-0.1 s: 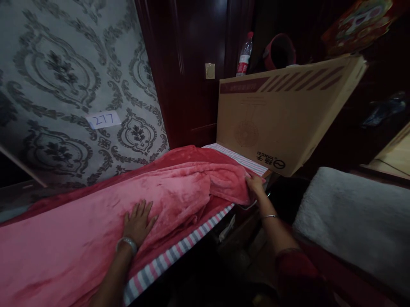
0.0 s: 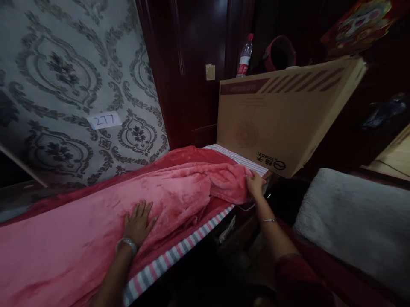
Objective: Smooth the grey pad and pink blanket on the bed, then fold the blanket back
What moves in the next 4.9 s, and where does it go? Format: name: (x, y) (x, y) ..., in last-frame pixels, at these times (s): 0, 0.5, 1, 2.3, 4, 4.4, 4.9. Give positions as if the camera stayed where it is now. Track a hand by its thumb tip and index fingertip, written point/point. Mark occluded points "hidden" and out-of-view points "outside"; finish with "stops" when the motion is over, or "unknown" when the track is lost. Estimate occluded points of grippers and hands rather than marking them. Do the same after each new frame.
pink fleece blanket: (131, 209) (125, 213) (121, 216) (146, 205) (143, 202) stops
right hand: (246, 175)/(244, 169) (201, 211)/(196, 202) (209, 180)/(206, 172) (226, 139)/(228, 141) (224, 169)/(225, 171) (245, 145)/(244, 143) (239, 158)/(237, 157)

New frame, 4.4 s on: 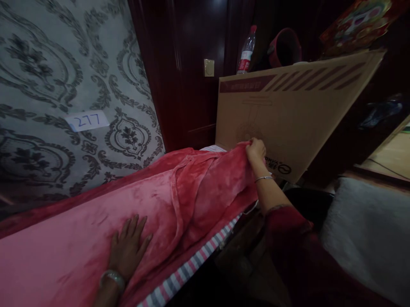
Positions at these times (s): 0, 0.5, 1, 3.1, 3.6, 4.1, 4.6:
pink fleece blanket: (138, 215) (138, 212) (149, 213) (171, 203) (174, 193) (171, 197) (166, 198)
left hand: (145, 235)/(143, 219) (145, 235)/(143, 219) (160, 196)/(160, 192) (165, 173)/(164, 177) (158, 163)/(158, 163) (161, 173)/(160, 175) (166, 172)/(165, 170)
right hand: (248, 148)/(247, 145) (241, 161)/(239, 160) (218, 157)/(218, 159) unknown

